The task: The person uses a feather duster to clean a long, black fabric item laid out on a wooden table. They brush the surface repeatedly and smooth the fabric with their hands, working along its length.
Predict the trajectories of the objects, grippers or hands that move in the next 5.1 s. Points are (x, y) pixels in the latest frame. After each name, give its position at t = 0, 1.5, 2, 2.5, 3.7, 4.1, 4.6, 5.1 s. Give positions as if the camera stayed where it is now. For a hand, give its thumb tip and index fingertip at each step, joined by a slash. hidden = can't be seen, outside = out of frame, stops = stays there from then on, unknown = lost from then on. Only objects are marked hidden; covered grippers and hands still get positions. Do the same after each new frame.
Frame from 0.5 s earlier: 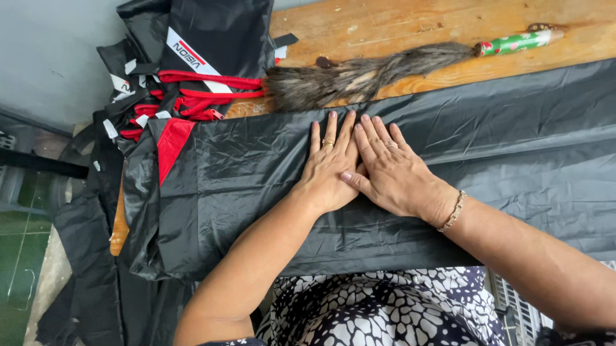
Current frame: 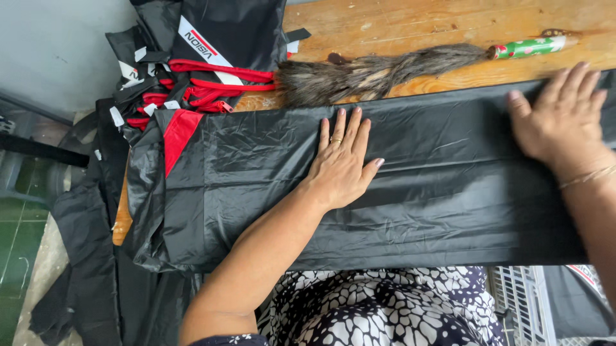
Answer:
long black fabric with red corner patch: (385, 183) (375, 183) (366, 183) (367, 180) (364, 185) (370, 182) (370, 181) (375, 181)
left hand: (381, 162)/(369, 122) (385, 171)/(369, 120) (381, 167)/(364, 118) (384, 169)/(376, 132) (383, 221)/(342, 175) (389, 202)/(344, 162) (366, 198)/(341, 161) (404, 221)/(384, 200)
right hand: (501, 101)/(551, 70) (482, 196)/(519, 144) (318, 248)/(330, 189) (511, 193)/(557, 157) (416, 203)/(445, 157) (417, 203)/(446, 156) (421, 205)/(457, 158) (429, 122)/(424, 99)

